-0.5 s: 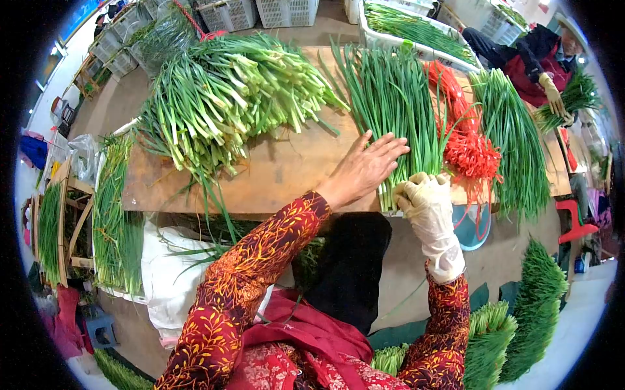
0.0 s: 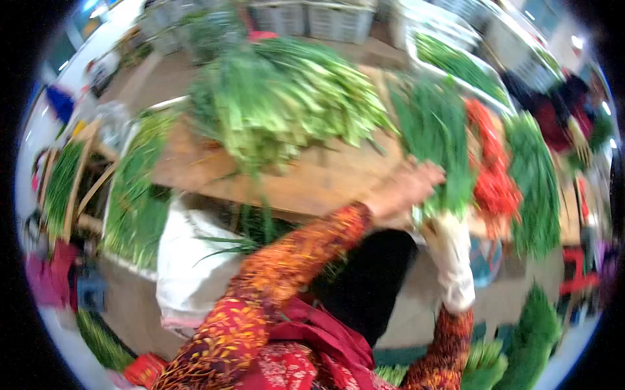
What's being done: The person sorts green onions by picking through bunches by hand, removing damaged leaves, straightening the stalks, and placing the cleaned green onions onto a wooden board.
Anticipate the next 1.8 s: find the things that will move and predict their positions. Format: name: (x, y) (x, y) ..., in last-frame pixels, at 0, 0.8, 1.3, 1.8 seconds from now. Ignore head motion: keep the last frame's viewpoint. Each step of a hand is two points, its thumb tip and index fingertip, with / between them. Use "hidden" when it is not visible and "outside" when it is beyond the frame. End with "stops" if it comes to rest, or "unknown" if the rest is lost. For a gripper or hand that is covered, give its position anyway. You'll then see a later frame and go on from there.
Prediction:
small bunch of green onions: hidden hidden (219, 147) (203, 204)
left hand: (430, 194)/(442, 181) (238, 248)/(241, 235) (216, 230)/(216, 216) (210, 220)/(220, 213)
right hand: (423, 225)/(430, 224) (202, 190)/(197, 179) (241, 160)/(251, 148) (217, 250)/(227, 248)

